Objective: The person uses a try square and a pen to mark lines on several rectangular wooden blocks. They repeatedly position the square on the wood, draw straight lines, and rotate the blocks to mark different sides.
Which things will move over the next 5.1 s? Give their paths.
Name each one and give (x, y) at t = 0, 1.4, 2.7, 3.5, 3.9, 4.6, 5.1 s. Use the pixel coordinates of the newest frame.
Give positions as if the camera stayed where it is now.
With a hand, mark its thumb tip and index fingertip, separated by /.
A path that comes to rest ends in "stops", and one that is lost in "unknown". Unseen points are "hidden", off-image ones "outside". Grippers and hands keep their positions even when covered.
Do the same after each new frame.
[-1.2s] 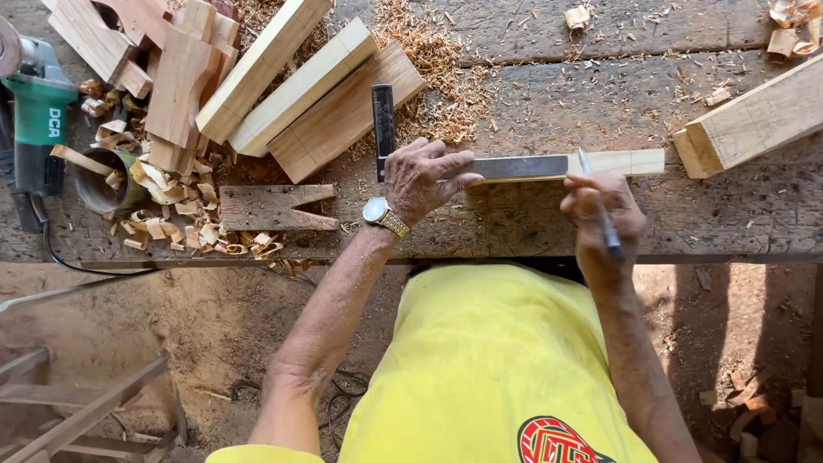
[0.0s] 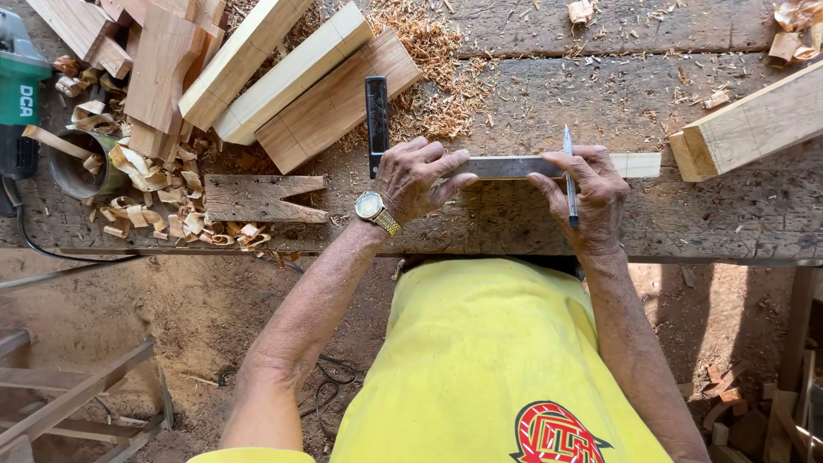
steel try square with black handle: (477, 167) (465, 167) (477, 259) (513, 88) (473, 107) (475, 107) (479, 103)
silver pen: (570, 176) (523, 206) (450, 183) (426, 204) (442, 211) (442, 204) (409, 195)
left hand: (471, 174)/(464, 157) (466, 173)/(459, 157) (431, 140)/(454, 166) (451, 196)/(453, 198) (479, 193)/(476, 188) (477, 187)/(476, 179) (428, 188)/(449, 189)
right hand: (531, 170)/(545, 153) (495, 186)/(509, 191) (470, 269)/(474, 245) (518, 199)/(513, 179) (509, 199)/(489, 160) (499, 203)/(478, 167) (501, 198)/(480, 171)

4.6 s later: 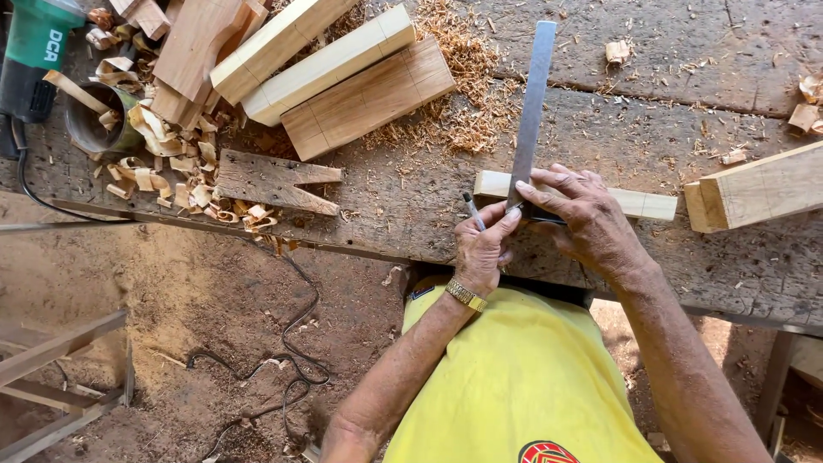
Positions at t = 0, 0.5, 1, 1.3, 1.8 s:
silver pen: (478, 220) (450, 206) (498, 210) stops
left hand: (518, 208)/(516, 201) (473, 202)/(490, 207) (512, 201)/(516, 188) stops

